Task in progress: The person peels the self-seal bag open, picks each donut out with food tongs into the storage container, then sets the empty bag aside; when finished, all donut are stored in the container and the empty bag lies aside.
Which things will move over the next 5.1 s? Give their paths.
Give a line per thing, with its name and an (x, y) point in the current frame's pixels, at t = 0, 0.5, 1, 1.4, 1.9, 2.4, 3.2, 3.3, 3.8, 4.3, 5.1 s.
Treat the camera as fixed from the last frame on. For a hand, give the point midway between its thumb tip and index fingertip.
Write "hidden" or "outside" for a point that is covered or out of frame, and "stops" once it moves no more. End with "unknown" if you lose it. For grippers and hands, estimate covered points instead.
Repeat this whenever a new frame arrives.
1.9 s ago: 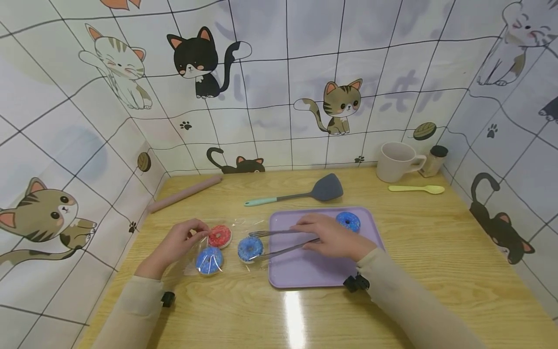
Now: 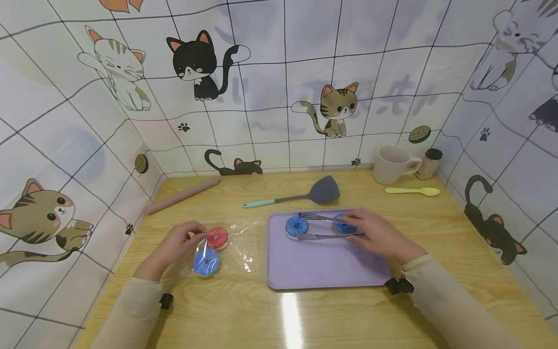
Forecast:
metal food tongs: (334, 227) (336, 225) (310, 230) (292, 236) (275, 233) (260, 234) (253, 237) (253, 237) (252, 236) (265, 235) (299, 238)
red frosted donut: (217, 238) (217, 238) (217, 238) (217, 238) (217, 238) (217, 238) (216, 237) (216, 237) (217, 236) (229, 235) (258, 235)
right hand: (346, 228) (346, 227) (326, 232) (306, 236) (288, 234) (272, 235) (265, 237) (265, 236) (265, 237) (279, 236) (313, 241)

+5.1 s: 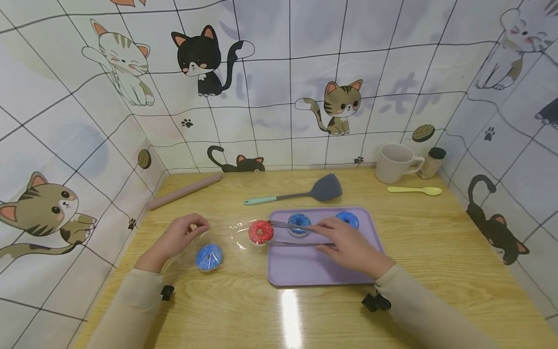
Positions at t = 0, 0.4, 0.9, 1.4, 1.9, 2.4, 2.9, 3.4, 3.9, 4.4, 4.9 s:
metal food tongs: (302, 236) (328, 239) (357, 240) (381, 244) (399, 246) (401, 250) (383, 238) (338, 235) (299, 233) (274, 237) (259, 242)
red frosted donut: (261, 232) (282, 235) (307, 239) (329, 245) (346, 246) stops
right hand: (315, 238) (339, 241) (368, 243) (392, 245) (409, 248) (412, 252) (393, 241) (349, 236) (311, 233) (288, 238) (274, 240)

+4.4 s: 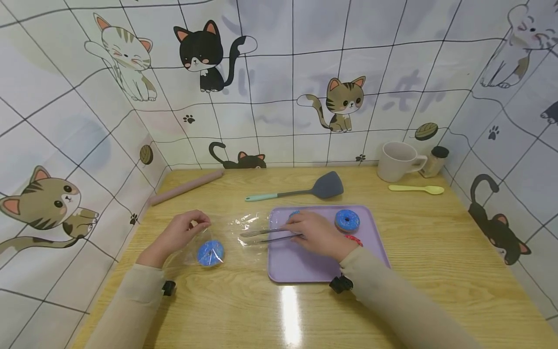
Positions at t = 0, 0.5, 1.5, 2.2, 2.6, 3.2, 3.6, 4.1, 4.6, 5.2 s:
metal food tongs: (275, 235) (260, 239) (247, 240) (248, 240) (254, 240) (274, 235) (296, 233) (323, 236) (344, 243) (347, 246)
blue frosted donut: (210, 254) (210, 254) (210, 254) (210, 252) (216, 250) (235, 243) (255, 239) (277, 240) (296, 244) (300, 248)
right hand: (289, 235) (274, 237) (262, 237) (263, 237) (269, 237) (288, 234) (310, 233) (336, 238) (356, 244) (361, 247)

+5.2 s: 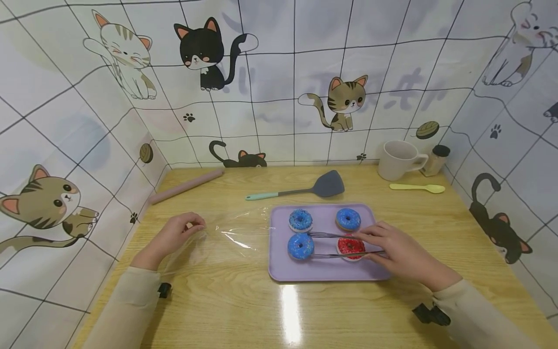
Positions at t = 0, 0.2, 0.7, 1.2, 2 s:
metal food tongs: (349, 245) (350, 246) (355, 246) (388, 232) (414, 222)
right hand: (362, 246) (363, 247) (367, 248) (397, 236) (428, 231)

